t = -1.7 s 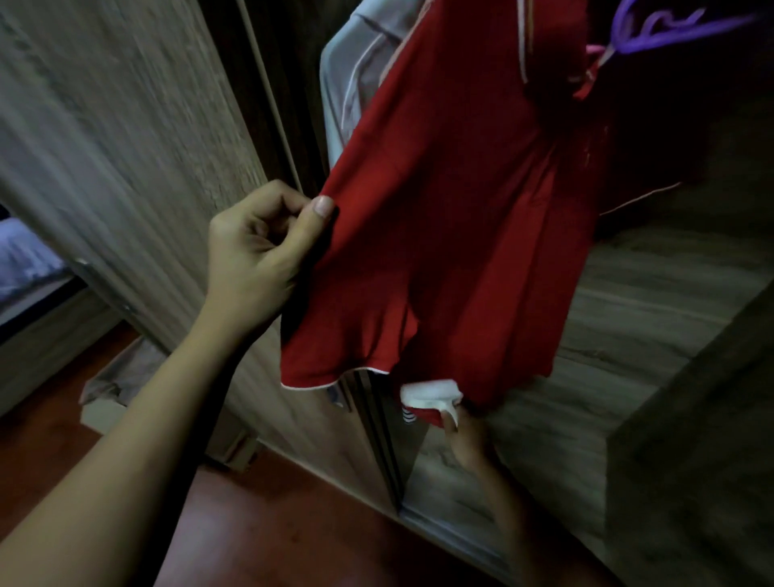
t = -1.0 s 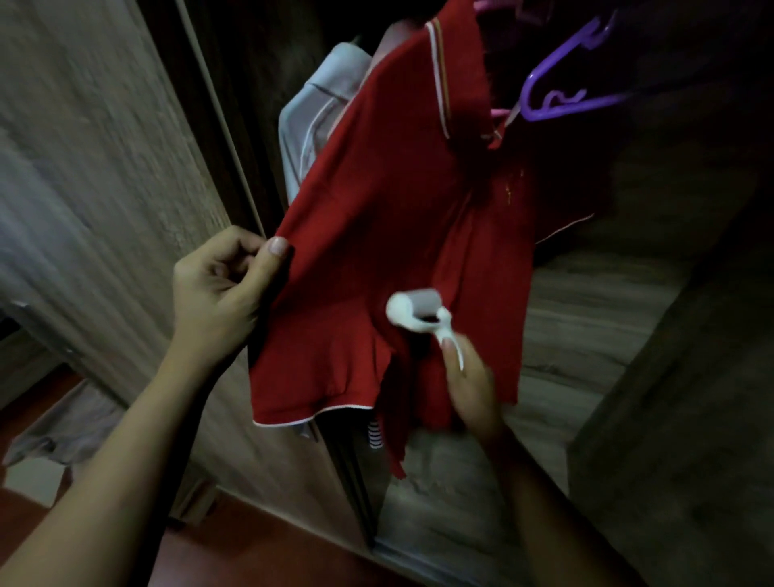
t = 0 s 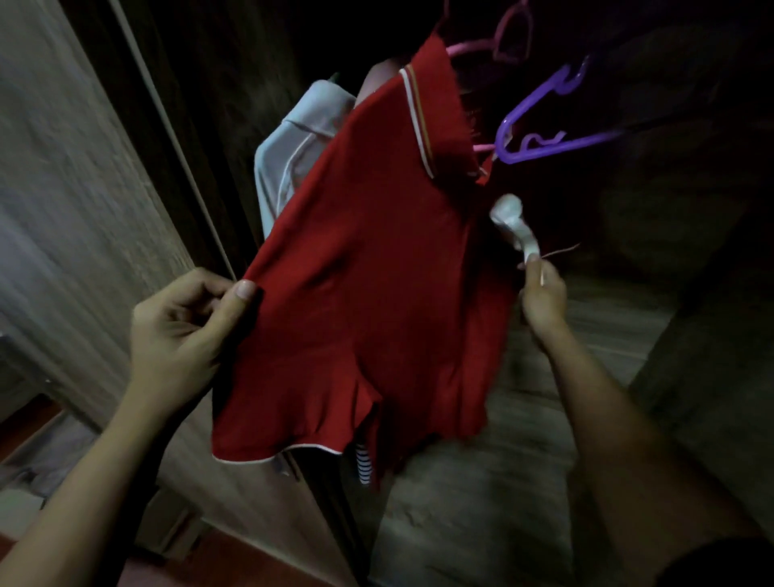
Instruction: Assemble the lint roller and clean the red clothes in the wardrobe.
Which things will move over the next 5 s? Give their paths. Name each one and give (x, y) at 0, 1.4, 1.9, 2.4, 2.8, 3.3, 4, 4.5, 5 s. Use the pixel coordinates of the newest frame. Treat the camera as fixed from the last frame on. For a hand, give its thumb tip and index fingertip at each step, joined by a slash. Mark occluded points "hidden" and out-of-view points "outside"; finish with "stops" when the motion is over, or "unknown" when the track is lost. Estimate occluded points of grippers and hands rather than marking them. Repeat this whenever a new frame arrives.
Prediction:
white lint roller: (514, 224) (449, 305) (402, 421) (354, 286) (393, 201) (399, 430) (411, 422) (411, 243) (394, 335)
red polo shirt with white trim: (381, 272) (384, 272) (385, 277) (374, 249) (358, 283) (381, 269) (387, 271) (362, 283) (375, 267)
left hand: (247, 279)/(255, 299) (246, 278)/(252, 301) (245, 281)/(241, 307) (242, 279)/(243, 308) (238, 275)/(239, 307) (241, 278)/(238, 305) (243, 278)/(249, 306) (242, 277)/(240, 306) (246, 280)/(240, 309)
right hand: (531, 252)/(511, 263) (474, 320)/(466, 322) (423, 426)/(416, 416) (376, 350)/(368, 361) (431, 256)/(417, 256) (415, 437)/(418, 436) (435, 389)/(438, 382) (439, 278)/(435, 270) (416, 348)/(411, 341)

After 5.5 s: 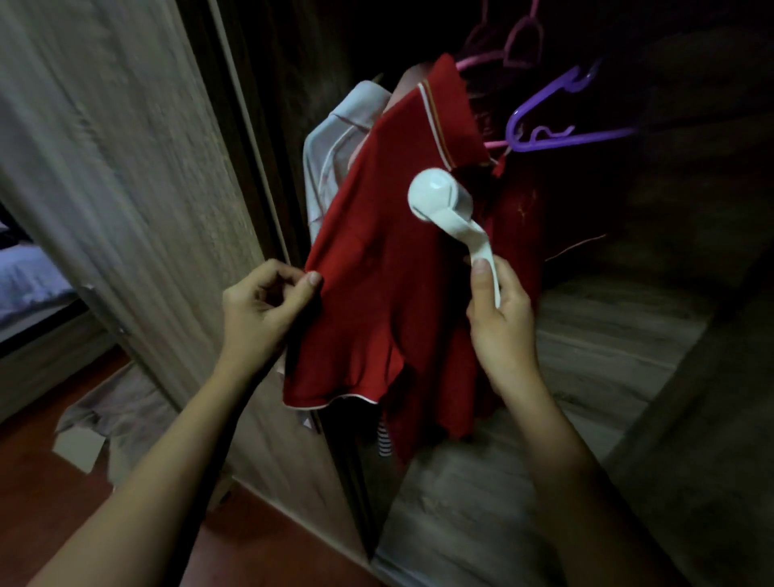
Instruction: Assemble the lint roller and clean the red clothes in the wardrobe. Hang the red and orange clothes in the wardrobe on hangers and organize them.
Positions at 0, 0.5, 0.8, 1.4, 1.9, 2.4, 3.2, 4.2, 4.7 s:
white lint roller: (450, 213) (582, 286) outside hidden hidden hidden hidden hidden hidden
red polo shirt with white trim: (405, 272) (535, 82) stops
left hand: (315, 271)/(309, 286) (437, 376)/(424, 404) (564, 542)/(570, 500) unknown
right hand: (478, 259)/(458, 262) (619, 359)/(585, 349) outside unknown

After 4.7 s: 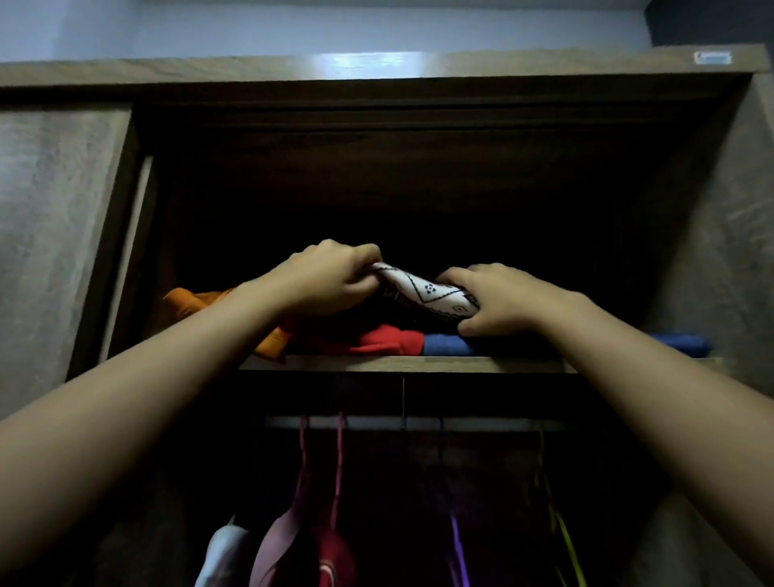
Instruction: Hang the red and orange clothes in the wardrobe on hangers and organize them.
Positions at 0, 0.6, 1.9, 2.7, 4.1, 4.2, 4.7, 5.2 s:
folded black-and-white patterned garment: (417, 290) (407, 301) (549, 317) (560, 317) stops
red polo shirt with yellow trim: (369, 340) (369, 340) (369, 340) (381, 329) (342, 183) (330, 204) hidden hidden
left hand: (379, 292)/(378, 276) (363, 292)/(383, 275) (443, 317)/(510, 307) (365, 331)/(371, 307) (284, 139)/(273, 108) (271, 167)/(268, 132) outside outside
right hand: (458, 325)/(433, 281) (449, 324)/(441, 308) (666, 345)/(596, 325) (477, 383)/(426, 306) (422, 389)/(450, 266) (423, 370)/(489, 221) outside/(277, 528) unknown

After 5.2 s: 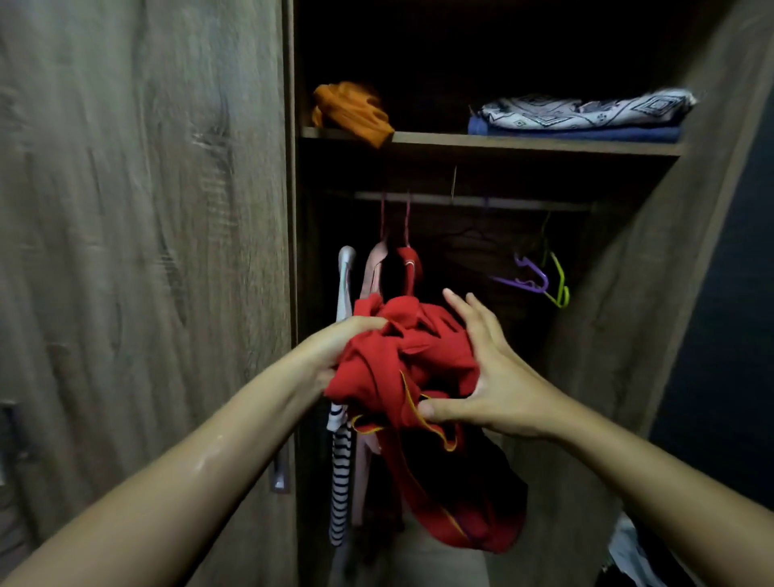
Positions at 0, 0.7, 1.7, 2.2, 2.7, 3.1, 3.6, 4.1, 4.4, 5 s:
red polo shirt with yellow trim: (423, 399) (469, 377) (489, 361) (406, 444) (363, 483) (376, 465) (414, 468) (397, 511) (418, 497) (582, 479)
left hand: (399, 328)/(403, 320) (356, 259)/(379, 282) (392, 371)/(393, 341) (411, 290)/(403, 290) (409, 313)/(404, 311) (386, 327)/(382, 325) (348, 411)/(359, 402) (320, 369)/(350, 350) (342, 370)/(367, 353) (509, 304)/(513, 303)
right hand: (418, 423)/(436, 292) (510, 310)/(504, 289) (571, 230)/(576, 209) (493, 372)/(500, 344) (422, 324)/(430, 319) (399, 313)/(400, 314) (453, 306)/(456, 309) (533, 373)/(516, 366) (557, 385)/(511, 386) (593, 347)/(584, 348)

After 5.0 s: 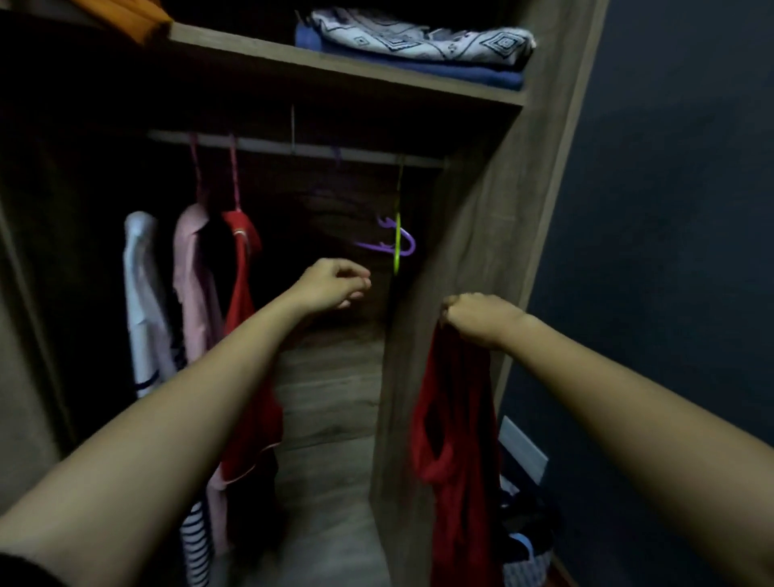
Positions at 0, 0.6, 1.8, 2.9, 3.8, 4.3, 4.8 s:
red polo shirt with yellow trim: (457, 460) (471, 383) (451, 405) (365, 538) outside outside (242, 586)
purple plastic hanger: (385, 237) (388, 231) (340, 220) (239, 404) (270, 458) (249, 418) (249, 380)
left hand: (371, 277)/(375, 274) (388, 204)/(372, 211) (333, 208)/(350, 233) (175, 402)/(162, 436) (135, 511)/(168, 486) (87, 451)/(89, 431) (75, 415)/(82, 402)
right hand: (458, 314)/(449, 315) (490, 277)/(486, 283) (479, 276)/(475, 280) (299, 338)/(307, 319) (306, 398)/(330, 384) (341, 372)/(340, 340) (415, 346)/(407, 342)

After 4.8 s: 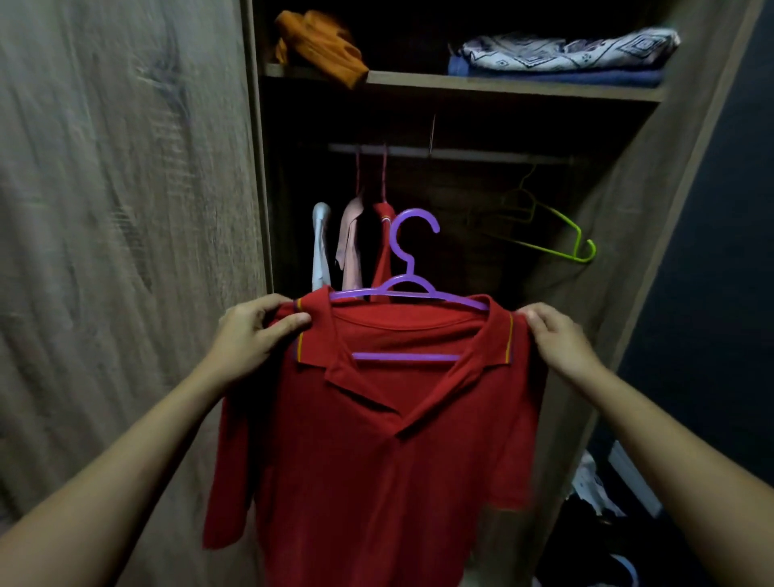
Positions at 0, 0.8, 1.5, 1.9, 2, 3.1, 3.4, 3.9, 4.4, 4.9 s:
red polo shirt with yellow trim: (387, 448) (467, 365) (470, 288) (472, 273) stops
purple plastic hanger: (408, 309) (493, 235) (470, 165) (464, 176) stops
orange shirt: (322, 46) (322, 46) (322, 46) (322, 46) (322, 46) (374, 32) (434, 44) (387, 323) (372, 383) (332, 435)
left hand: (310, 315)/(308, 312) (414, 246)/(393, 227) (400, 248)/(397, 205) (423, 215)/(406, 209) (423, 177)/(415, 171) (371, 53)/(362, 23) (400, 98)/(401, 61) (363, 274)/(365, 258) (372, 309)/(370, 301) (333, 219)/(326, 225)
right hand: (524, 315)/(517, 312) (458, 259)/(464, 263) (460, 197)/(452, 194) (454, 198)/(465, 178) (458, 180)/(459, 160) (473, 97)/(488, 51) (430, 144)/(478, 32) (440, 297)/(427, 257) (424, 324)/(420, 292) (398, 360)/(395, 307)

